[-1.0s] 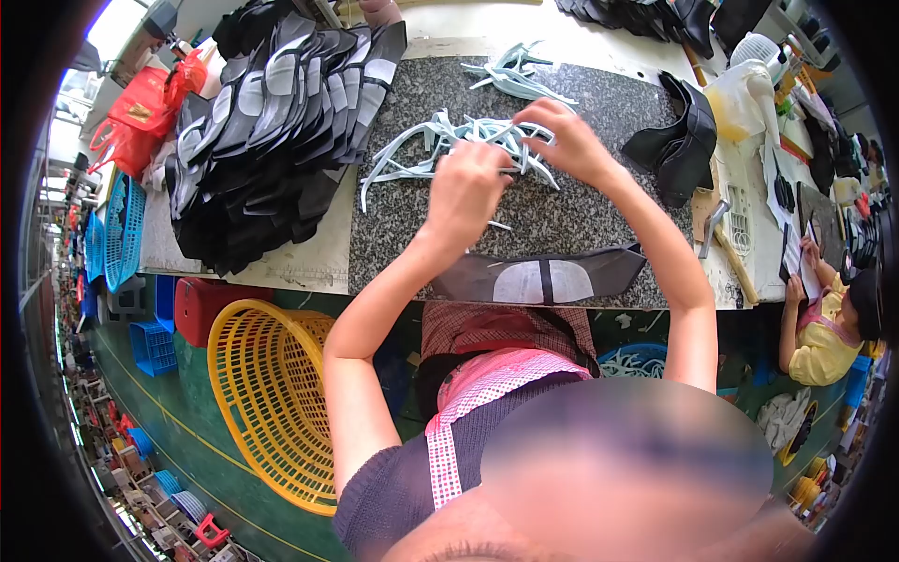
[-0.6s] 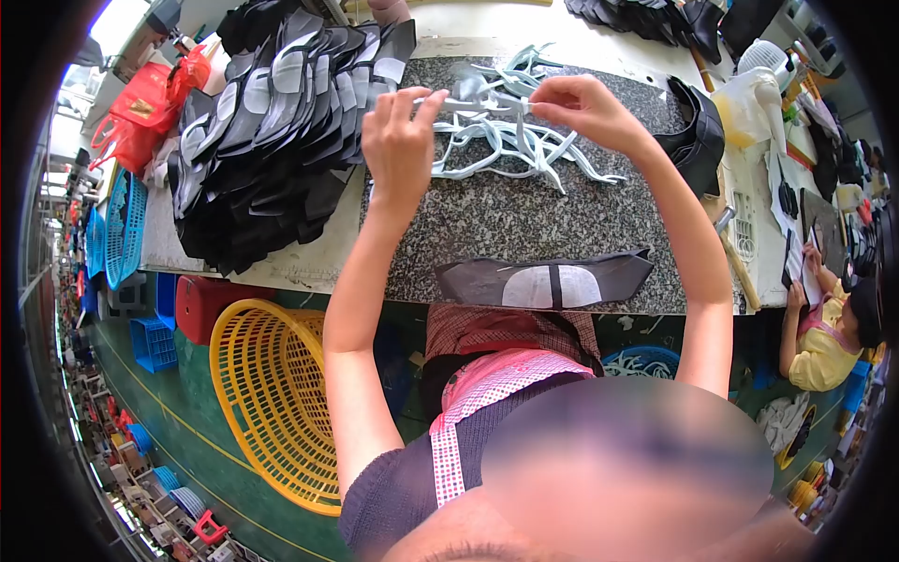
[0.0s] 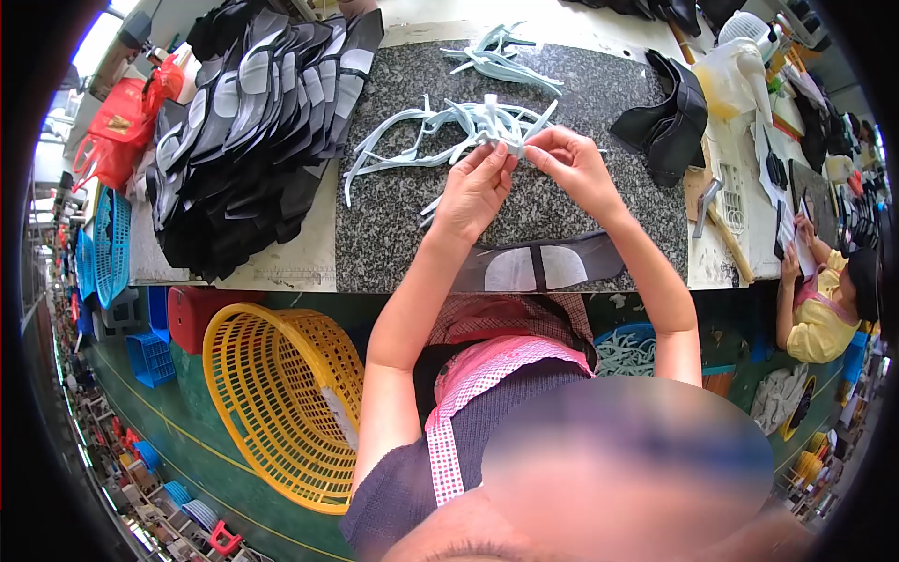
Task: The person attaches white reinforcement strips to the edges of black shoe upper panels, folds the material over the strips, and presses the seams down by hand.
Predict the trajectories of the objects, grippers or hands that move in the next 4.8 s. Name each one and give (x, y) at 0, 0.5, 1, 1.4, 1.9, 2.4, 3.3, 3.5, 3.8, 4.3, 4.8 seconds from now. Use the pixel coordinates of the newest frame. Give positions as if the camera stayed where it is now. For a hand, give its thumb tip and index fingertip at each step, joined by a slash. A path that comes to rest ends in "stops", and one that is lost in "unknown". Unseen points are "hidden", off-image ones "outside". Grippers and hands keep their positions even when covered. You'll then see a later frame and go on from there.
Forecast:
white reinforcement strip: hidden hidden hidden hidden hidden (540, 151) (549, 140) (550, 142) (533, 155) (529, 162) (579, 158)
left hand: (496, 148)/(500, 144) (505, 162)/(502, 152) (509, 174)/(502, 160) (517, 174)/(516, 160) (517, 165)/(519, 161) (474, 151)/(483, 153) (406, 116)/(404, 105) (443, 133)/(431, 115) (515, 158)/(519, 154) (522, 173)/(526, 159) (403, 146)/(369, 120)
right hand: (527, 151)/(529, 144) (520, 166)/(524, 155) (535, 154)/(540, 145) (524, 169)/(518, 151) (528, 162)/(524, 148) (551, 145)/(533, 137) (552, 140)/(545, 145) (554, 141)/(546, 147) (538, 159)/(535, 155) (539, 162)/(536, 151) (589, 164)/(583, 154)

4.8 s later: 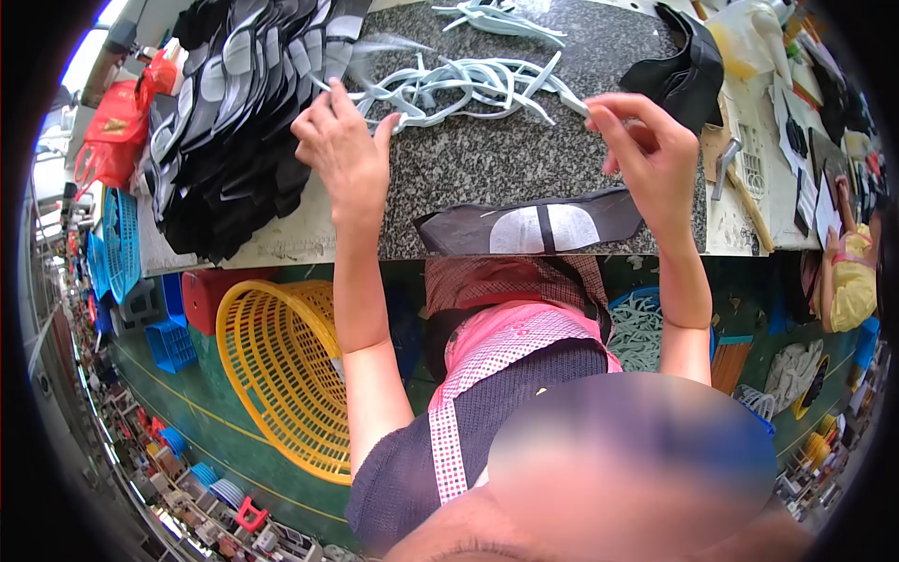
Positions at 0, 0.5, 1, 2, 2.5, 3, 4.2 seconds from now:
white reinforcement strip: (582, 108) (506, 213) (485, 214) (534, 207) (551, 208) (580, 205) (553, 205)
black shoe upper panel with white patches: (541, 226) (541, 226) (524, 229) (546, 236) (546, 234) (563, 229) (551, 224)
left hand: (393, 107)/(354, 85) (497, 217)/(497, 205) (464, 215)/(453, 205) (484, 240)/(495, 221) (485, 244)/(506, 214) (571, 242)/(580, 208) (536, 252)/(549, 225)
right hand: (592, 114)/(586, 104) (515, 217)/(511, 208) (498, 216)/(507, 214) (554, 204)/(559, 200) (591, 208)/(595, 205) (611, 208)/(614, 194) (563, 242)/(564, 213)

